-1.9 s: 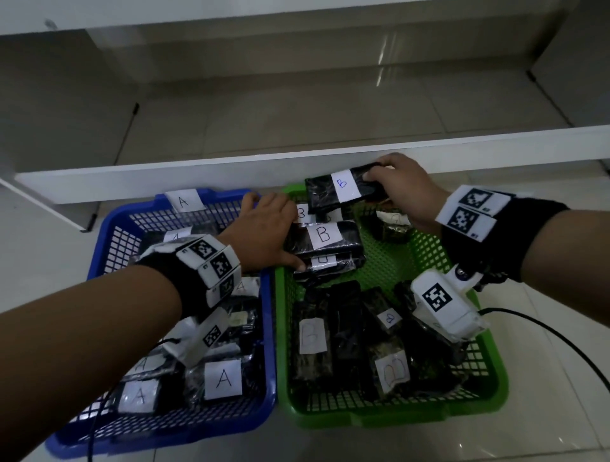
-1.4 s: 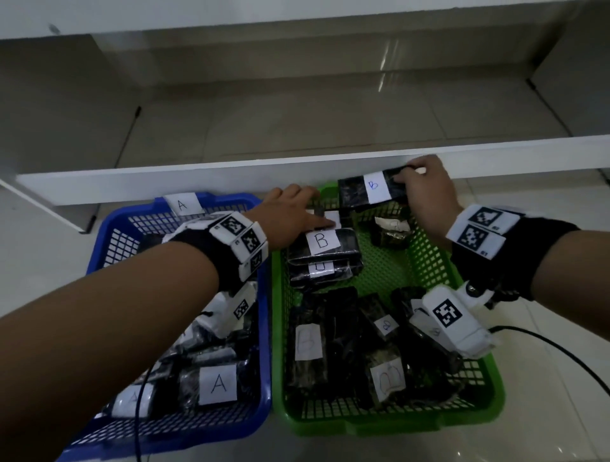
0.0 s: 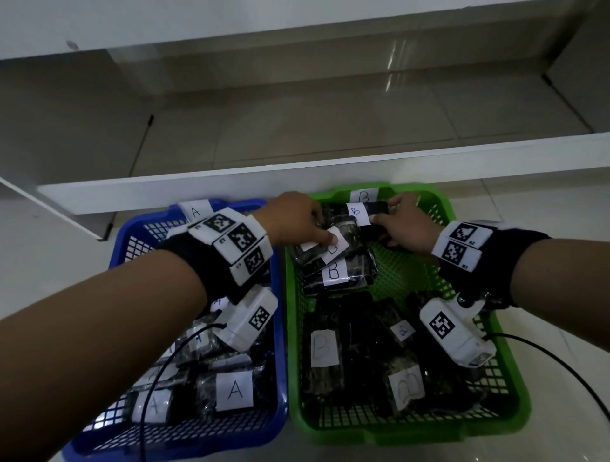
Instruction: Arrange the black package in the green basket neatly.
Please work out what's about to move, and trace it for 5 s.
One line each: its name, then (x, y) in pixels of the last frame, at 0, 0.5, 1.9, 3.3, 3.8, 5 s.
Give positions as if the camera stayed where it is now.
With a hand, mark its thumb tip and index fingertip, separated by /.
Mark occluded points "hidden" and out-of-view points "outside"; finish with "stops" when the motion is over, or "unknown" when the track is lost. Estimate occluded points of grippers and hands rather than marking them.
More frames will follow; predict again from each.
short shiny package with black B label: (305, 250) (293, 249) (320, 206) (329, 228) stops
left hand: (338, 238)/(318, 229) (329, 241)/(309, 235) (327, 198)/(324, 182) (330, 274)/(333, 198) (330, 275)/(328, 201) (328, 275)/(326, 202)
right hand: (369, 215)/(387, 203) (366, 216)/(385, 205) (352, 284)/(357, 230) (393, 243)/(392, 225) (417, 219)/(419, 229) (419, 316)/(439, 302)

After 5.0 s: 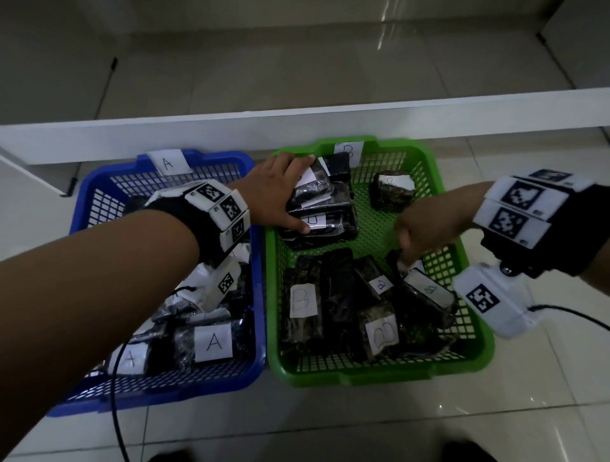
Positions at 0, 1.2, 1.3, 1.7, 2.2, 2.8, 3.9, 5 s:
small black package with green B label: (429, 291) (386, 213) (388, 220) (386, 233) (392, 219) stops
black package with small blue B label: (378, 282) (378, 282) (378, 282) (378, 282) (378, 282) (378, 282) (393, 256) (303, 210)
slim black package with blue B label: (408, 268) (408, 268) (408, 268) (408, 268) (408, 268) (416, 290) (428, 282) (369, 213)
left hand: (309, 231)/(308, 155) (315, 202)/(306, 159) (315, 202)/(306, 159) (315, 202)/(305, 159) (316, 203)/(306, 159) (316, 203)/(305, 160) (322, 195)/(309, 146) (293, 194)/(298, 181)
right hand: (398, 269)/(418, 256) (396, 192)/(407, 193) (404, 200)/(409, 196) (389, 226)/(379, 209) (396, 200)/(380, 197) (409, 273)/(414, 262) (406, 253)/(414, 242) (348, 189)/(351, 174)

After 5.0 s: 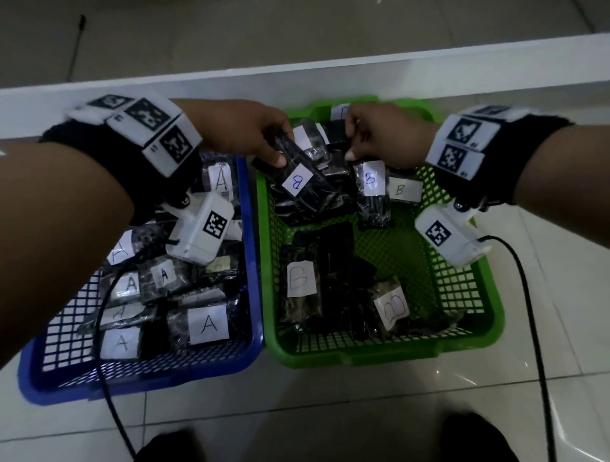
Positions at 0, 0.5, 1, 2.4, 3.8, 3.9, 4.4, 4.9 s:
small black package with green B label: (404, 191) (404, 191) (404, 191) hidden hidden hidden (398, 206) (392, 181)
slim black package with blue B label: (372, 183) (375, 197) (374, 175) (365, 174) stops
left hand: (287, 164)/(293, 148) (286, 168)/(304, 130) (285, 170)/(302, 131) (288, 166)/(304, 124) (284, 176)/(304, 131) stops
right hand: (349, 157)/(351, 140) (379, 195)/(375, 160) (372, 166)/(367, 141) (360, 192)/(369, 153) (385, 193)/(369, 177) (388, 196)/(369, 172) (399, 213)/(385, 195) (409, 177)/(396, 166)

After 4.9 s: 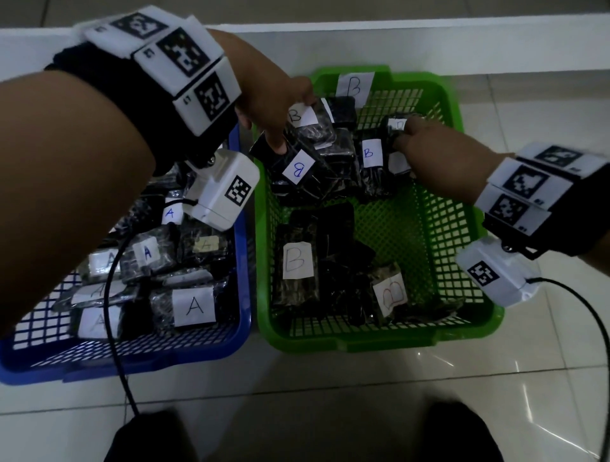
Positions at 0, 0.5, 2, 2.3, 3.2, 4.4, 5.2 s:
small black package with green B label: (399, 163) (403, 162) (401, 171) (422, 168) stops
black package with small blue B label: (299, 167) (300, 168) (300, 175) (311, 172) (419, 227) (421, 239) (421, 239)
long dark package with faint B label: (297, 261) (297, 261) (297, 261) (297, 261) (299, 267) (368, 228) (404, 144)
long black package with B and IN PROGRESS labels: (335, 241) (335, 241) (335, 241) (335, 241) (335, 241) (335, 241) (309, 273)
left hand: (283, 153)/(306, 102) (282, 154)/(306, 102) (281, 157)/(307, 99) (282, 145)/(311, 69) (330, 284)/(340, 205) (323, 236)/(362, 206) (346, 248)/(353, 232)
right hand: (416, 160)/(402, 147) (421, 166)/(406, 136) (390, 175)/(388, 167) (437, 110)/(413, 111) (409, 188)/(403, 163) (391, 174)/(419, 172) (411, 121)/(419, 86)

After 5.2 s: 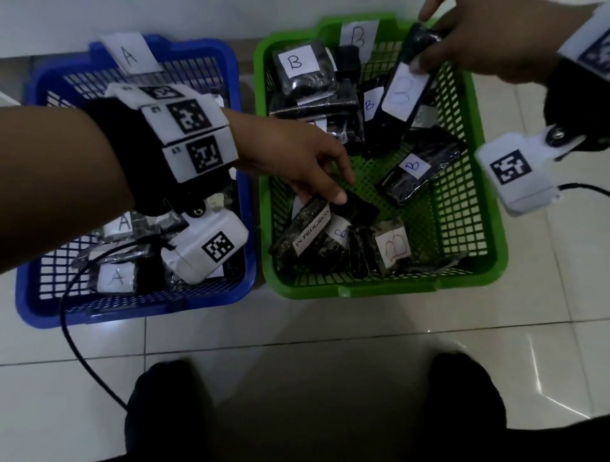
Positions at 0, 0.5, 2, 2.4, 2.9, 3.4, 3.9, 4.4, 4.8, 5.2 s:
long dark package with faint B label: (403, 91) (383, 95) (388, 90) stops
long black package with B and IN PROGRESS labels: (311, 230) (319, 239) (321, 204) (344, 181) (342, 175) (346, 175) (324, 174) stops
black package with narrow blue B label: (337, 232) (337, 232) (337, 232) (337, 232) (337, 232) (337, 232) (342, 220) (330, 209) stops
black package with bold B label: hidden hidden (385, 245) (385, 245) (385, 245) (385, 245) (385, 245) (381, 245) (373, 247) (372, 249)
left hand: (344, 197)/(353, 184) (349, 212)/(365, 197) (326, 220)/(333, 159) (344, 173)/(362, 137) (321, 180)/(317, 182) (321, 187)/(345, 174) (354, 237)/(351, 204) (326, 212)/(342, 181) (380, 103)/(363, 97) (301, 105)/(301, 42)
right hand: (410, 67)/(419, 29) (389, 107)/(390, 80) (419, 73)/(424, 41) (378, 114)/(366, 114) (399, 136)/(388, 139) (375, 199)/(360, 187) (369, 213)/(358, 191) (390, 229)/(377, 217) (381, 243)/(377, 221) (386, 248)/(374, 224)

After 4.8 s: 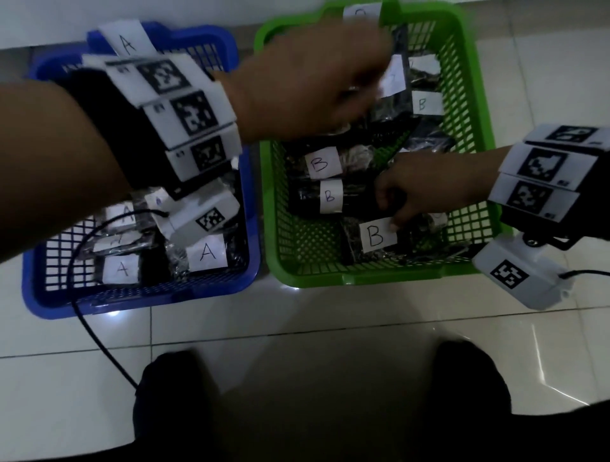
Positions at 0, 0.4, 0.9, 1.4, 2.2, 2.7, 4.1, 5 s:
short shiny package with black B label: (307, 55) (309, 56) (344, 60) (373, 110) (333, 175) (329, 172) (335, 169) (352, 171)
black package with bold B label: (376, 235) (375, 237) (363, 224) (334, 237) (334, 237) (357, 231) (335, 237) (335, 237)
flat black package with wide B label: (442, 251) (442, 251) (442, 251) (442, 251) (434, 159) (428, 166) (416, 201) (447, 187)
left hand: (383, 85)/(366, 81) (303, 92)/(301, 27) (328, 81)/(328, 11) (362, 141)/(368, 86) (328, 203)/(328, 140) (368, 253)/(352, 239) (339, 190)/(333, 156) (360, 216)/(359, 142)
right hand: (385, 232)/(380, 210) (390, 236)/(378, 213) (378, 216)/(370, 200) (369, 201)/(370, 207) (428, 139)/(423, 135) (428, 149)/(417, 136) (425, 187)/(410, 174) (424, 166)/(435, 168)

